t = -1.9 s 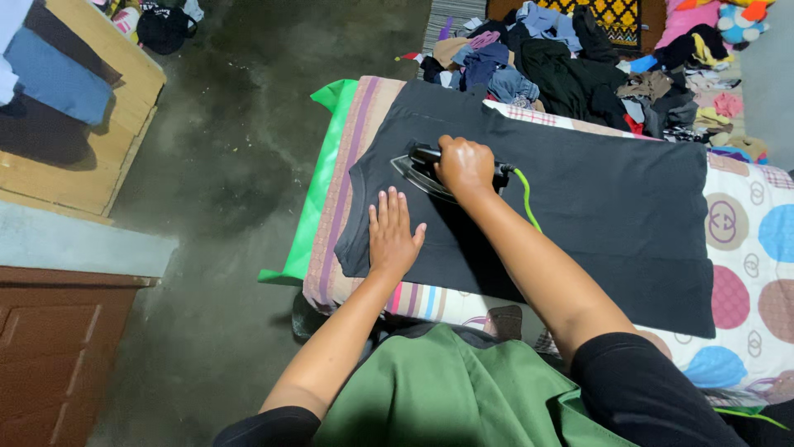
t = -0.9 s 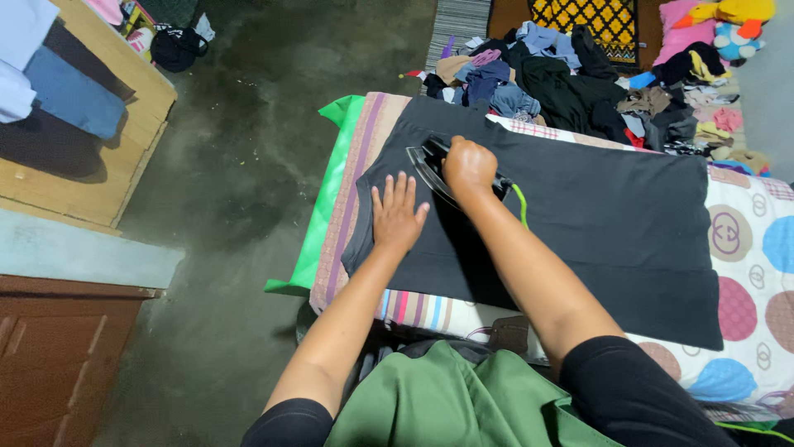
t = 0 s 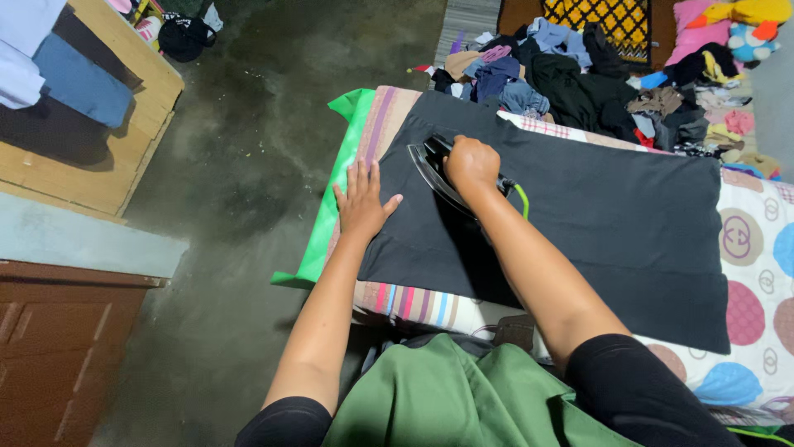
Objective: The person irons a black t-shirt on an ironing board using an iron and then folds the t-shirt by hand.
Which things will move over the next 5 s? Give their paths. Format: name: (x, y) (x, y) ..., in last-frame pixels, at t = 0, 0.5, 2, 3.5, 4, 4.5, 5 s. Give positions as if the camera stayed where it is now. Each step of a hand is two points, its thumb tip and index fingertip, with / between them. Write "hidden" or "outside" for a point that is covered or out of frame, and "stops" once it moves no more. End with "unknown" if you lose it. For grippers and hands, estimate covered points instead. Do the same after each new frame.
black iron with green cord: (454, 174) (444, 178) (439, 219) (561, 179) (554, 229) (574, 214) (646, 203)
left hand: (400, 199)/(373, 162) (396, 198)/(363, 162) (336, 205)/(328, 184) (439, 216)/(423, 185) (469, 202)/(461, 174) (512, 219)/(511, 194) (553, 233)/(546, 197)
right hand: (449, 159)/(459, 154) (437, 165)/(447, 157) (430, 216)/(431, 205) (567, 161)/(578, 150) (564, 230)/(565, 215) (592, 206)/(594, 194) (674, 190)/(688, 185)

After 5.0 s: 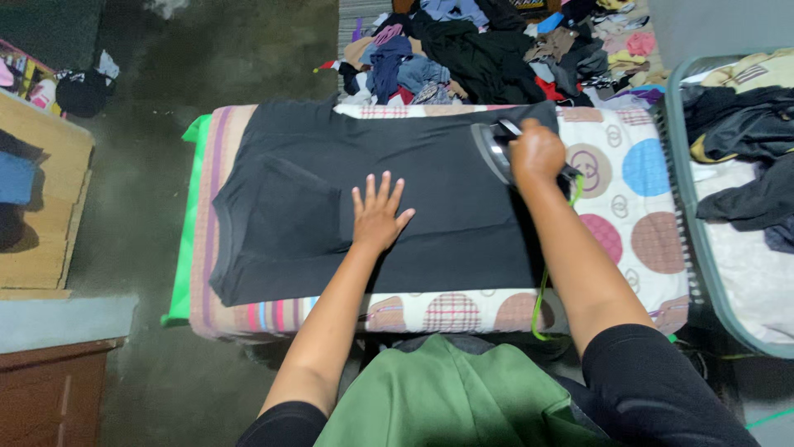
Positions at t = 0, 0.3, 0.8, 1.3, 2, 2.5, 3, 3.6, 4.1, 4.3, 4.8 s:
black t-shirt: (391, 202) (391, 202) (391, 202) (391, 202) (391, 202) (402, 201) (388, 205) (391, 205) (383, 210) (384, 210) (376, 212)
black iron with green cord: (519, 156) (609, 177) (639, 185) (642, 194) (657, 204) stops
left hand: (413, 211)/(400, 179) (414, 212)/(402, 180) (511, 252)/(512, 220) (511, 256)/(513, 224) (286, 230)/(284, 217) (232, 215)/(271, 218) (257, 242)/(264, 232) (262, 228)/(257, 217) (281, 243)/(279, 235) (275, 240)/(271, 230) (256, 230)/(253, 224)
right hand: (518, 142)/(527, 135) (615, 156)/(630, 155) (669, 193)/(669, 191) (653, 212)/(680, 207) (360, 207)/(361, 198) (296, 196)/(293, 186) (294, 291)/(286, 286) (325, 238)/(333, 232) (318, 247)/(328, 244) (325, 245)/(335, 243) (283, 261)/(277, 245)

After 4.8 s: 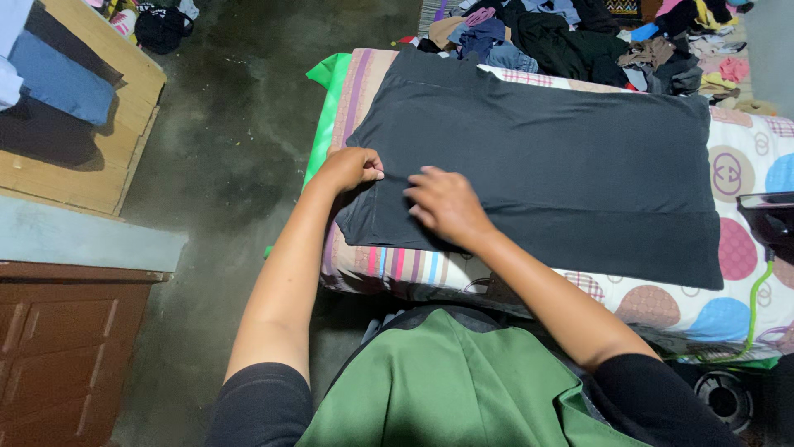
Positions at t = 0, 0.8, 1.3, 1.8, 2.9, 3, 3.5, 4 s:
black t-shirt: (531, 174) (540, 169) (530, 172) (570, 174) (540, 201) stops
left hand: (381, 177)/(375, 171) (440, 152)/(440, 132) (500, 98)/(507, 78) (486, 85)/(486, 78) (404, 145)/(395, 152) (352, 135)/(348, 152) (376, 138)/(360, 140) (362, 119)/(346, 109)
right hand: (420, 208)/(416, 191) (477, 214)/(481, 207) (651, 104)/(646, 92) (711, 119)/(712, 122) (630, 213)/(632, 199) (629, 212)/(631, 200) (629, 208)/(632, 201) (636, 205)/(641, 197)

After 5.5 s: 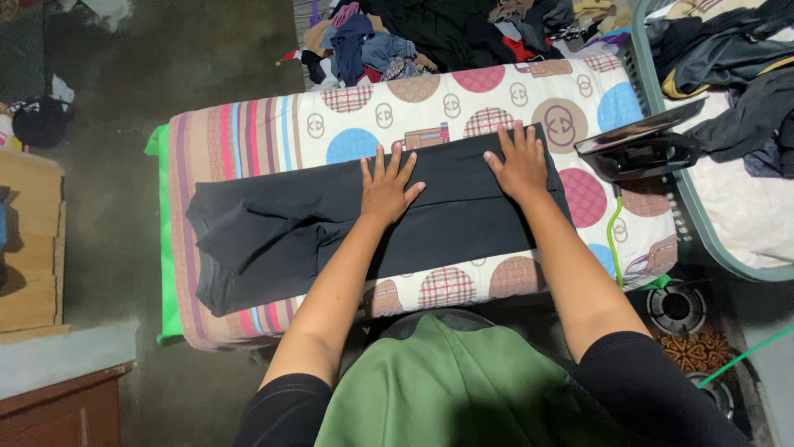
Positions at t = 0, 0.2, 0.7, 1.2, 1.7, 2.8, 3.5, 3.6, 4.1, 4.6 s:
left hand: (423, 188)/(414, 156) (422, 188)/(412, 157) (370, 185)/(364, 164) (203, 226)/(197, 206) (242, 237)/(238, 217) (176, 195)/(173, 176) (279, 216)/(274, 193) (285, 219)/(274, 192) (395, 197)/(384, 166) (468, 191)/(454, 158)
right hand: (482, 156)/(497, 126) (458, 184)/(465, 154) (487, 187)/(492, 164) (269, 224)/(266, 194) (280, 212)/(290, 208) (260, 228)/(252, 214) (323, 236)/(312, 217) (315, 264)/(302, 238) (535, 192)/(538, 186) (541, 182)/(565, 180)

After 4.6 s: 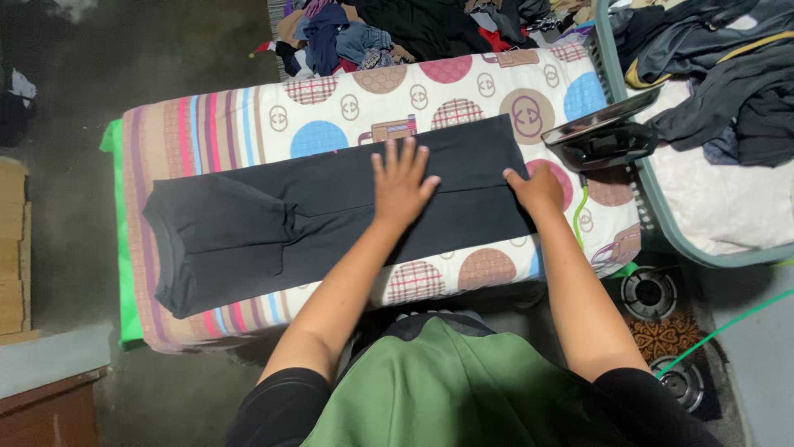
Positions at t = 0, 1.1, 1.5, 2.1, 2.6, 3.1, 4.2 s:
black t-shirt: (345, 215) (289, 221) (283, 224) (282, 224) (282, 224) (283, 223) (298, 220)
left hand: (436, 180)/(421, 147) (326, 200)/(327, 178) (307, 206)/(297, 179) (343, 191)/(329, 166) (347, 202)/(330, 178) (326, 207)/(297, 188) (249, 221)/(251, 196)
right hand: (509, 170)/(533, 168) (391, 172)/(384, 159) (362, 198)/(361, 166) (345, 192)/(341, 163) (418, 169)/(419, 173) (385, 191)/(385, 181) (323, 177)/(318, 165)

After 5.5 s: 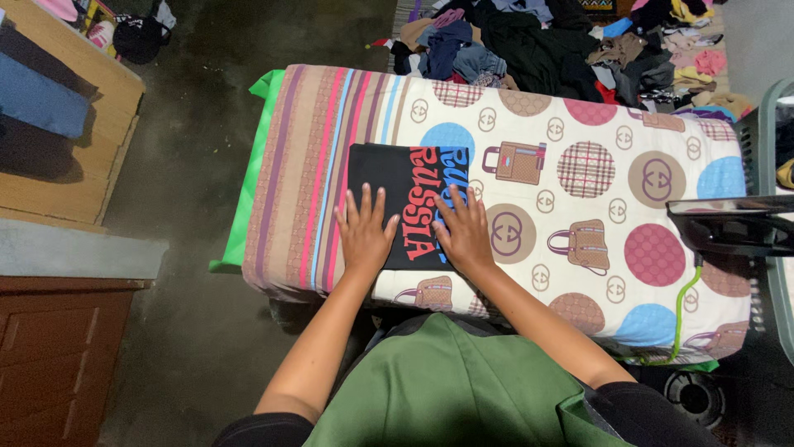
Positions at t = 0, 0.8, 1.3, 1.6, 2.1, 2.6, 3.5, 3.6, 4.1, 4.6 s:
black t-shirt: (407, 206) (436, 149) (449, 191) stops
black iron with green cord: (734, 226) (734, 226) (734, 226) (734, 226) (734, 226) (734, 226) (517, 176) (481, 183) (431, 176) (427, 163)
left hand: (398, 215)/(380, 186) (442, 188)/(430, 161) (367, 152)/(405, 155) (395, 135)/(389, 128) (464, 200)/(454, 173) (466, 201)/(455, 171) (457, 254)/(466, 240) (453, 258)/(464, 241) (443, 266)/(462, 243) (419, 235)/(401, 204)
right hand: (436, 221)/(441, 195) (440, 149)/(439, 132) (449, 251)/(438, 224) (451, 188)/(454, 160) (466, 190)/(473, 161) (704, 252)/(743, 266) (526, 173)/(534, 157) (486, 179)/(490, 159) (426, 173)/(436, 161) (423, 158)/(434, 147)

